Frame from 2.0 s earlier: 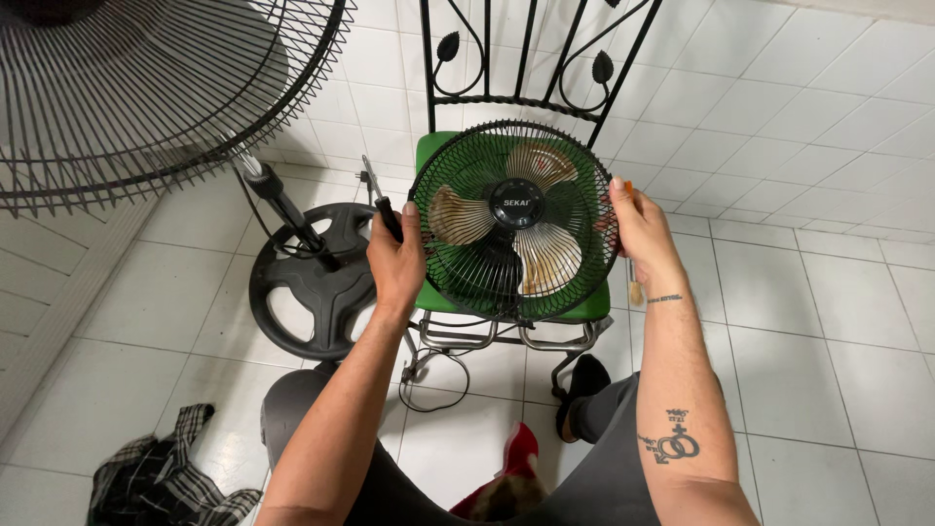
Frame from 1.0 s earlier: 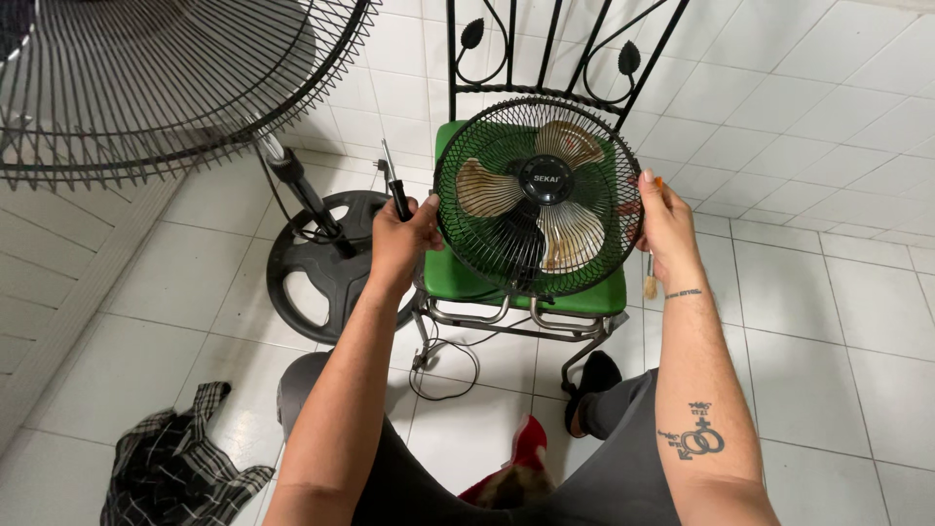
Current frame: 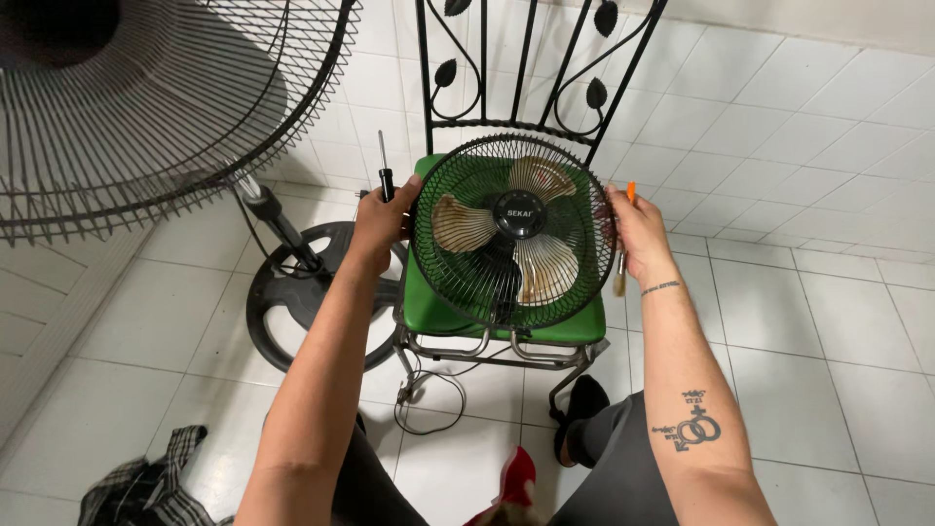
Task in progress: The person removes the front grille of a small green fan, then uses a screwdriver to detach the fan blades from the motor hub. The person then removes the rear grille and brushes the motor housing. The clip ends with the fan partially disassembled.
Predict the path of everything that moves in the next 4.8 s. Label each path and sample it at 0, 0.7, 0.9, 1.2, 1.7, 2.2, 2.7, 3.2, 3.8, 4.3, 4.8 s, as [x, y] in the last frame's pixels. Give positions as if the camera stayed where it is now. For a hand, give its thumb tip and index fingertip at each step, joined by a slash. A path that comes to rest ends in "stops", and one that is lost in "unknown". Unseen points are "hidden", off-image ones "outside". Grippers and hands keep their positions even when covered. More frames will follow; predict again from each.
black-handled screwdriver: [386, 171] [405, 166] [409, 165] [413, 165] [418, 165] [400, 173] [411, 163] [411, 165] [383, 172] [392, 167] [394, 168]
small paintbrush with orange-tipped handle: [624, 243] [633, 195] [650, 198] [648, 198] [646, 196] [645, 196] [642, 195] [642, 195] [644, 194] [649, 212] [646, 216]
left hand: [415, 179]/[408, 202] [430, 176]/[421, 200] [433, 177]/[421, 200] [435, 177]/[427, 194] [430, 177]/[434, 191] [421, 185]/[419, 203] [430, 187]/[414, 197] [428, 186]/[409, 195] [411, 203]/[391, 206] [436, 189]/[426, 184] [439, 189]/[431, 178]
right hand: [614, 189]/[604, 199] [612, 193]/[604, 200] [626, 194]/[623, 197] [625, 196]/[625, 199] [620, 196]/[628, 202] [616, 191]/[625, 197] [616, 182]/[616, 193] [613, 186]/[618, 194] [620, 181]/[617, 194] [631, 195]/[622, 199] [625, 200]/[615, 201]

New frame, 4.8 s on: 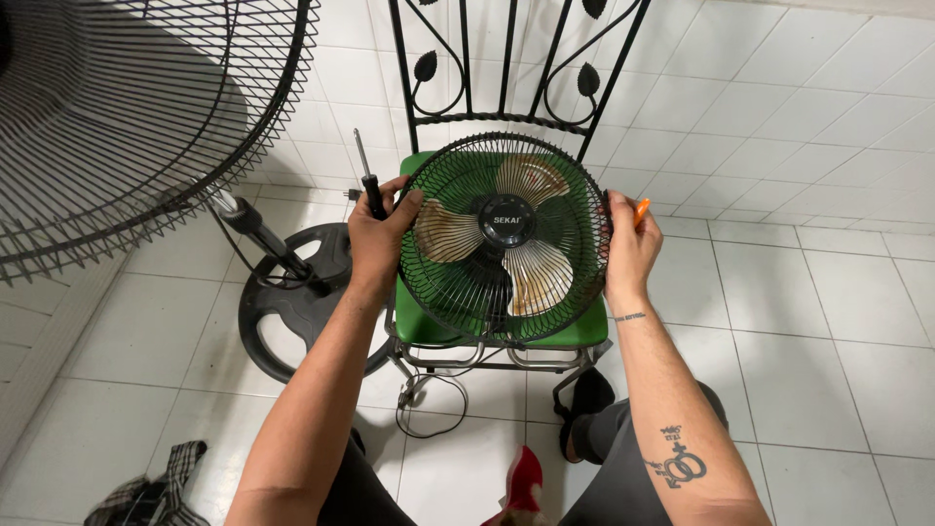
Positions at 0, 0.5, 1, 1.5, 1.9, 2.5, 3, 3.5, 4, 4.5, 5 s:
black-handled screwdriver: [368, 175] [372, 176] [360, 183] [376, 256] [443, 299] [460, 302] [353, 231] [387, 170] [389, 162] [341, 184] [353, 191]
small paintbrush with orange-tipped handle: [641, 213] [636, 207] [635, 200] [626, 256] [541, 347] [528, 360] [612, 312] [611, 307] [613, 303] [628, 271] [622, 181]
left hand: [418, 195]/[410, 183] [419, 193]/[410, 182] [395, 194]/[388, 215] [413, 267]/[398, 264] [490, 321]/[439, 304] [502, 331]/[456, 300] [396, 235]/[390, 234] [411, 166]/[410, 201] [412, 171]/[399, 196] [385, 193]/[371, 214] [397, 195]/[392, 212]
right hand: [618, 198]/[607, 198] [609, 198]/[600, 191] [613, 192]/[602, 187] [598, 235]/[618, 250] [511, 337]/[539, 331] [498, 347]/[522, 356] [591, 287]/[600, 306] [594, 253]/[597, 235] [594, 253]/[601, 222] [626, 204]/[607, 204] [598, 179]/[591, 191]

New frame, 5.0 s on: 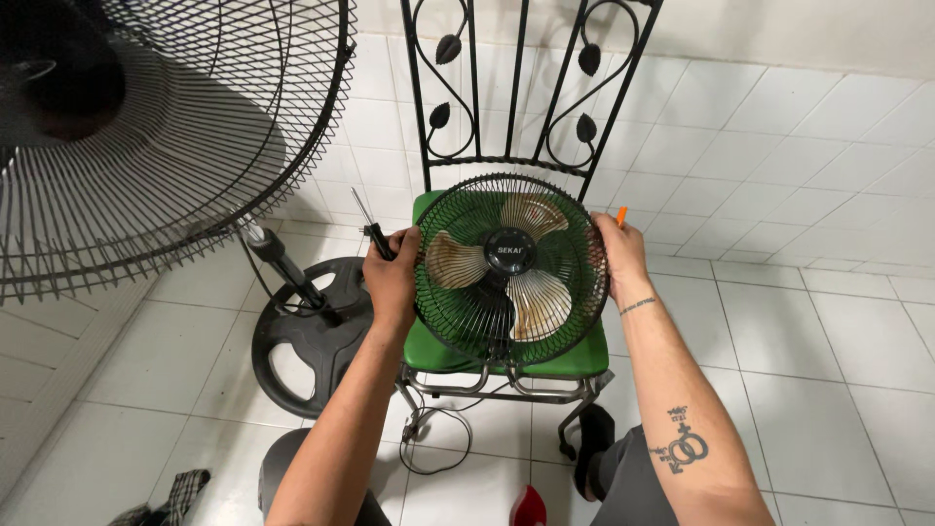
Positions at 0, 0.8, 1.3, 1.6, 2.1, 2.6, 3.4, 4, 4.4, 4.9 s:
round black front fan grille with SEKAI badge: [508, 253] [514, 249] [525, 242] [533, 244] [591, 136] [540, 113] [515, 150] [524, 141] [515, 144] [507, 153]
black-handled screwdriver: [373, 226] [384, 213] [387, 199] [388, 200] [450, 114] [437, 94] [422, 144] [424, 141] [428, 142] [422, 158]
small paintbrush with orange-tipped handle: [621, 221] [635, 222] [654, 210] [661, 208] [713, 175] [663, 99] [601, 130] [616, 158] [609, 141] [596, 147]
left hand: [412, 230]/[408, 247] [413, 222]/[416, 234] [415, 206]/[422, 214] [419, 208]/[423, 207] [491, 134]/[474, 138] [471, 121]/[442, 132] [451, 161]/[429, 175] [452, 159]/[431, 174] [456, 160]/[433, 176] [446, 176]/[427, 193]
right hand: [599, 219]/[592, 229] [610, 210]/[610, 222] [630, 196]/[627, 207] [628, 196]/[622, 207] [731, 108]/[718, 113] [659, 74]/[650, 82] [601, 129]/[606, 140] [605, 137]/[609, 124] [597, 126]/[600, 105] [585, 134]/[590, 117]

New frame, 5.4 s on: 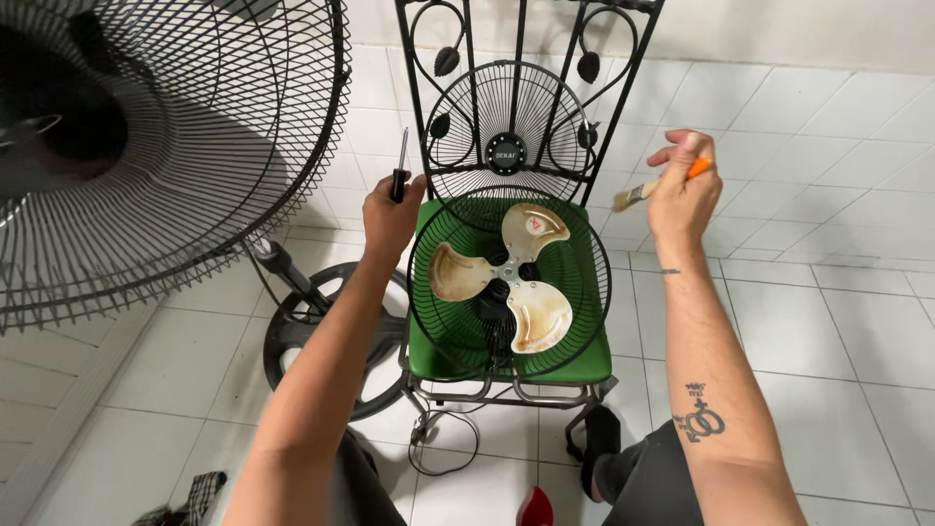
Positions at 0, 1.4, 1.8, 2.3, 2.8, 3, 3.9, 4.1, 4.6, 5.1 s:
black-handled screwdriver: [400, 169] [423, 274] [456, 264] [460, 239] [475, 235] [477, 237] [556, 261] [549, 264] [569, 253] [541, 268]
small paintbrush with orange-tipped handle: [657, 184] [585, 247] [632, 247] [660, 221] [583, 320] stops
small fan body with black rear grille and motor: [507, 286] [501, 272] [504, 268] stops
left hand: [422, 177]/[410, 180] [439, 281]/[423, 300] [470, 275]/[466, 276] [480, 252]/[486, 254] [470, 254]/[492, 251] [487, 253]/[498, 246] [503, 298]/[485, 246] [470, 268]/[481, 245] [480, 271]/[476, 249] [464, 267]/[480, 252]
right hand: [691, 136]/[670, 143] [590, 238]/[600, 226] [651, 216]/[656, 207] [659, 212]/[663, 210] [564, 283]/[560, 283] [615, 241]/[611, 237] [582, 270]/[580, 258] [576, 275]/[574, 261] [593, 266]/[592, 252] [564, 278]/[561, 265]

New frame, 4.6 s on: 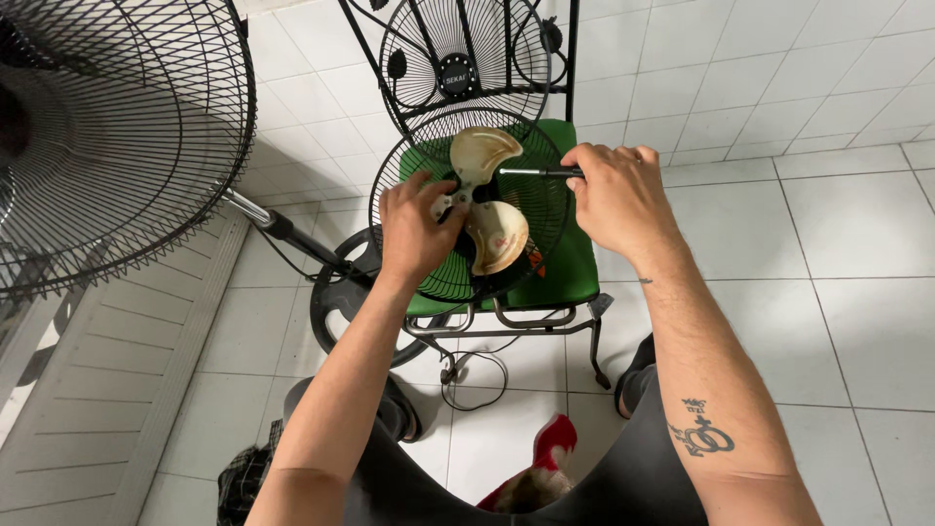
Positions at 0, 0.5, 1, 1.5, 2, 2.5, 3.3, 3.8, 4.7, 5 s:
black-handled screwdriver: [544, 172] [520, 195] [518, 196] [517, 198] [517, 198] [516, 198] [508, 202] [501, 199] [511, 192] [520, 190]
left hand: [458, 211]/[450, 188] [445, 209]/[459, 190] [446, 211]/[462, 192] [444, 210]/[459, 191] [445, 209]/[460, 192] [445, 209]/[460, 192] [446, 210]/[462, 191] [442, 209]/[460, 191] [499, 202]/[505, 183] [506, 197]/[508, 190]
right hand: [574, 181]/[570, 166] [548, 201]/[542, 187] [542, 204]/[539, 190] [539, 206]/[537, 194] [537, 206]/[537, 197] [536, 206]/[535, 197] [520, 215]/[523, 200] [515, 205]/[522, 198] [536, 200]/[515, 168] [538, 198]/[517, 165]

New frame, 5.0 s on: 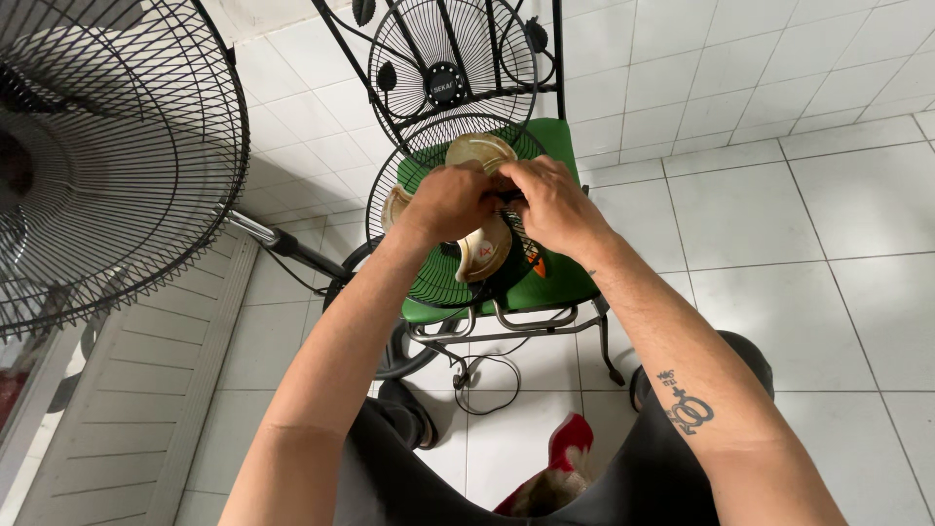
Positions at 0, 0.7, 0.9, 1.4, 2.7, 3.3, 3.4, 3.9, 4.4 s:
black-handled screwdriver: [507, 196] [524, 188] [523, 184] [525, 182] [526, 196] [530, 183] [533, 177] [539, 172] [541, 165]
left hand: [495, 203]/[497, 196] [486, 202]/[487, 200] [485, 199]/[487, 196] [487, 199]/[489, 193] [482, 204]/[490, 199] [468, 190]/[480, 182] [455, 203]/[470, 180] [458, 222]/[473, 201] [458, 218]/[474, 189]
right hand: [526, 202]/[501, 172] [533, 183]/[546, 170] [533, 179]/[548, 172] [538, 192]/[543, 175] [534, 193]/[550, 187] [542, 191]/[555, 173] [550, 186]/[562, 168] [549, 177]/[561, 167] [552, 169]/[560, 162]

